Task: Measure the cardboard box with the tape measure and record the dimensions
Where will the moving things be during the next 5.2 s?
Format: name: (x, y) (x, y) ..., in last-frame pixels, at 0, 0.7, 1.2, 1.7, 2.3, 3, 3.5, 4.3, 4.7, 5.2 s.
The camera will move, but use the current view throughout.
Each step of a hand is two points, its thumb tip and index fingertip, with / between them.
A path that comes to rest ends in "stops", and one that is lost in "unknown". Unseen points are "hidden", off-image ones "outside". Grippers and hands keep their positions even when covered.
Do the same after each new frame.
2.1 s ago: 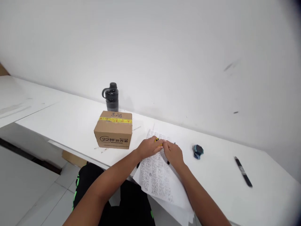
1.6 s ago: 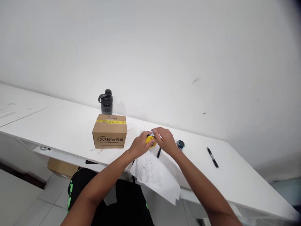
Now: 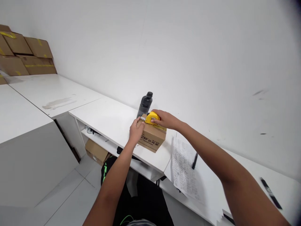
yellow tape measure: (152, 118) (171, 118) (150, 117) (151, 109) (144, 112) (159, 120) (167, 122) (147, 118) (140, 120) (162, 125)
small cardboard box with yellow tape: (152, 135) (152, 135) (156, 134) (150, 127) (149, 128) (148, 130) (150, 130) (143, 136) (144, 137) (147, 140)
right hand: (152, 121)/(150, 115) (171, 121)/(168, 111) (153, 120)/(150, 111) (153, 108)/(157, 101) (145, 113)/(143, 108) (160, 121)/(157, 115) (168, 124)/(166, 116) (149, 115)/(146, 109) (141, 120)/(136, 111) (160, 125)/(156, 117)

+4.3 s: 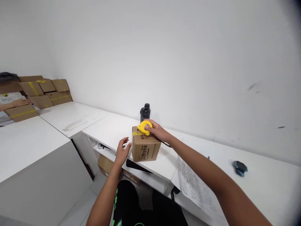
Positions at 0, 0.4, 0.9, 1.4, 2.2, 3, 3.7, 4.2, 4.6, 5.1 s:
yellow tape measure: (145, 127) (139, 130) (160, 132) (145, 128) (172, 141) (194, 137) (197, 143) (190, 141) (190, 142) (196, 147)
small cardboard box with yellow tape: (146, 145) (147, 146) (151, 149) (153, 150) (153, 148) (156, 138) (155, 134) stops
thin black pen: (206, 166) (206, 166) (206, 166) (206, 166) (206, 166) (206, 166) (206, 166) (214, 146) (228, 139) (233, 158)
left hand: (131, 143)/(129, 138) (138, 136)/(136, 131) (139, 134)/(143, 132) (141, 135)/(140, 128) (141, 135)/(145, 131) (151, 136)/(150, 129) (205, 146)/(196, 138) (198, 144)/(191, 137) (197, 144)/(191, 139) (202, 147)/(197, 145)
right hand: (146, 125)/(143, 120) (139, 131)/(135, 123) (158, 133)/(154, 126) (144, 128)/(141, 122) (172, 142)/(166, 133) (190, 143)/(198, 128) (223, 158)/(215, 148) (218, 156)/(217, 154) (228, 155)/(225, 155) (216, 159)/(214, 169)

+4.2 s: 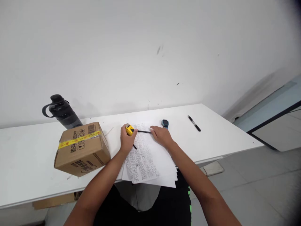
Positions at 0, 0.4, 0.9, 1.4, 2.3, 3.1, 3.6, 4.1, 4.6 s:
yellow tape measure: (129, 130) (130, 131) (135, 134) (136, 134) (136, 137) (140, 143) (140, 145) (140, 146) (139, 143)
thin black pen: (144, 132) (150, 122) (158, 143) (157, 144) (160, 141) (163, 144) stops
left hand: (136, 130)/(129, 125) (135, 130)/(130, 127) (139, 132)/(136, 131) (138, 131)/(136, 130) (139, 136)/(138, 132) (144, 147)/(142, 139) (144, 152)/(141, 140) (145, 155)/(142, 140) (144, 149)/(139, 136)
right hand: (152, 132)/(151, 129) (157, 128)/(156, 127) (151, 138)/(152, 147) (150, 142)/(153, 149) (151, 140)/(153, 148) (152, 140)/(154, 147) stops

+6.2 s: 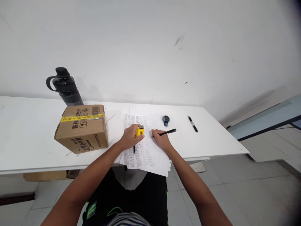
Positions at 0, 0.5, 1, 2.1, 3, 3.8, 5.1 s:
yellow tape measure: (140, 131) (139, 135) (131, 141) (75, 115) (83, 121) (68, 117) (90, 117)
small cardboard box with yellow tape: (82, 129) (82, 129) (82, 129) (97, 142) (98, 144) (98, 143) (101, 141)
thin black pen: (164, 133) (155, 130) hidden (148, 127) stops
left hand: (143, 135)/(141, 127) (143, 144)/(142, 129) (141, 149)/(131, 130) (82, 131)/(78, 117) (77, 128)/(76, 121) (79, 129)/(75, 120) (82, 125)/(83, 118)
right hand: (153, 130)/(153, 137) (154, 129)/(157, 122) (141, 141)/(138, 126) (67, 118)/(68, 99) (80, 126)/(79, 113) (64, 120)/(58, 109) (87, 122)/(88, 105)

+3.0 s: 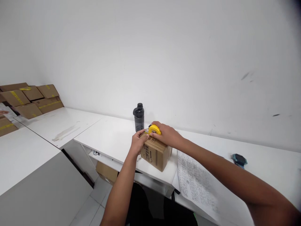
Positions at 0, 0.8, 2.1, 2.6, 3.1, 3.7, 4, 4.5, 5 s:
yellow tape measure: (154, 131) (146, 127) (158, 129) (157, 122) (152, 125) (184, 144) (183, 140) (152, 124) (148, 138)
small cardboard box with yellow tape: (156, 152) (157, 151) (159, 151) (159, 145) (158, 147) (160, 147) (160, 146) (159, 148) (148, 157)
left hand: (150, 135)/(147, 130) (151, 135)/(147, 130) (153, 134)/(152, 129) (149, 140)/(135, 136) (149, 131)/(146, 125) (150, 133)/(151, 128) (150, 132)/(151, 128) (143, 137)/(143, 130) (127, 147)/(129, 145)
right hand: (153, 133)/(153, 125) (145, 128)/(142, 121) (157, 132)/(157, 121) (155, 122)/(156, 113) (151, 125)/(150, 118) (182, 145)/(178, 136) (181, 144)/(178, 133) (152, 129)/(150, 117) (147, 143)/(145, 129)

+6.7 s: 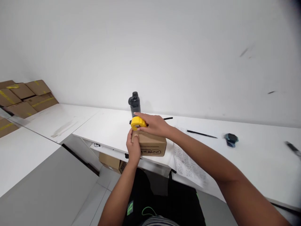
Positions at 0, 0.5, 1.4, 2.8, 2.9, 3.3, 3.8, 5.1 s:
yellow tape measure: (138, 123) (192, 113) (181, 128) (180, 128) (180, 127) stops
small cardboard box with yellow tape: (150, 143) (148, 120) stops
thin black pen: (202, 134) (216, 138) (238, 143) (226, 148) stops
left hand: (136, 134)/(133, 127) (173, 119)/(166, 112) (183, 127)/(183, 121) (182, 126)/(182, 122) (181, 126)/(182, 122) (181, 126)/(181, 124) (182, 127)/(181, 124) (181, 126)/(173, 120)
right hand: (139, 129)/(135, 114) (189, 117)/(215, 101) (219, 134)/(218, 132) (206, 143)/(209, 152) (206, 143)/(209, 151) (208, 142)/(211, 151) (209, 142)/(213, 151) (208, 140)/(210, 150)

